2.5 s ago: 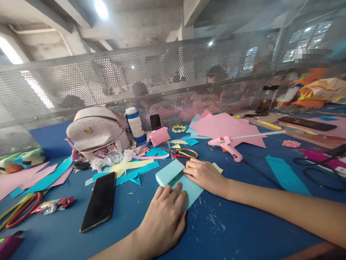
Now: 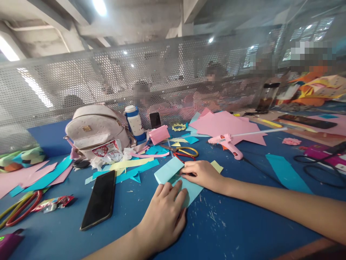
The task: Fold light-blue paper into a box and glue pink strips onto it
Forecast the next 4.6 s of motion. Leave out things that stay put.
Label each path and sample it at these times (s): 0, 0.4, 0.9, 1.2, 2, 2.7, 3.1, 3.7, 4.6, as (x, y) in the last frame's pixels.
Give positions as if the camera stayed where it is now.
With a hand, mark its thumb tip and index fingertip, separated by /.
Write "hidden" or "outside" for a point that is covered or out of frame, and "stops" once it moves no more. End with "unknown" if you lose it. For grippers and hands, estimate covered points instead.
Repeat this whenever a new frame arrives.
light-blue folded paper box: (176, 178) (175, 177) (176, 177) (176, 176) (178, 180) (181, 183) stops
left hand: (185, 207)/(189, 193) (184, 208)/(189, 193) (184, 208)/(188, 191) (183, 208)/(188, 191) (164, 174)/(169, 165) (169, 180)/(174, 166) stops
right hand: (183, 174)/(181, 177) (183, 176)/(180, 178) (183, 175)/(183, 178) (186, 169)/(184, 174) (186, 166)/(182, 169) (189, 169)/(188, 174) (186, 173)/(187, 174) (185, 177)/(179, 177) (183, 181)/(181, 180)

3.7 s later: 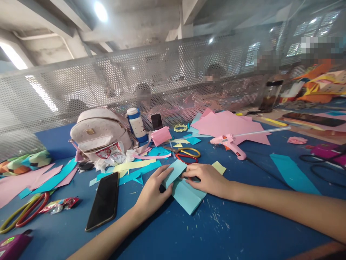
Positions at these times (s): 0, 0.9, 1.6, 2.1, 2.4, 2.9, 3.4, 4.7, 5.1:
light-blue folded paper box: (183, 184) (181, 186) (181, 186) (179, 183) (171, 179) (181, 161) (178, 173) (182, 175) (184, 177)
left hand: (171, 183)/(175, 167) (171, 183)/(175, 168) (171, 183)/(176, 168) (164, 175)/(171, 164) (160, 168)/(165, 162) (175, 179)/(176, 165) (173, 201)/(179, 165) (183, 197)/(167, 160) (190, 205)/(165, 159)
right hand: (188, 178)/(181, 178) (185, 183)/(184, 181) (187, 182)/(183, 182) (191, 166)/(187, 168) (193, 164)/(183, 153) (190, 159)/(181, 150) unknown

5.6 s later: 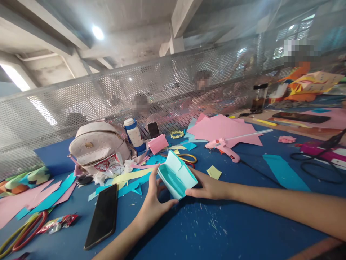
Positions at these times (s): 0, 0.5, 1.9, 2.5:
light-blue folded paper box: (176, 176) (182, 179) (182, 194) (186, 215)
left hand: (178, 197)/(160, 165) (179, 201)/(182, 186) (177, 193)/(178, 194) (177, 189)/(176, 187)
right hand: (185, 194)/(172, 165) (183, 171)/(176, 167) (180, 178)/(182, 176) (180, 180)/(183, 177)

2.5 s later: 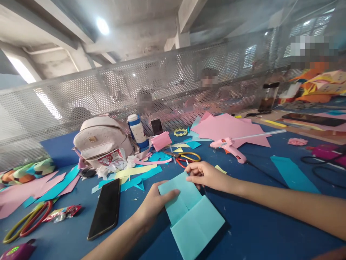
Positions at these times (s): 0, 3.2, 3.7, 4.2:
light-blue folded paper box: (190, 213) (196, 190) (193, 187) (189, 188)
left hand: (181, 187)/(179, 185) (187, 191)/(193, 188) unknown
right hand: (184, 178)/(186, 176) (195, 181)/(194, 183) (198, 180)/(200, 183) (197, 178)/(192, 181)

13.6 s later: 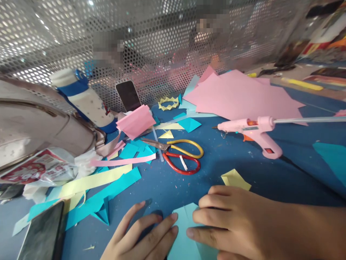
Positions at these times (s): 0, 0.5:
left hand: (163, 236)/(177, 229) (162, 246)/(177, 233)

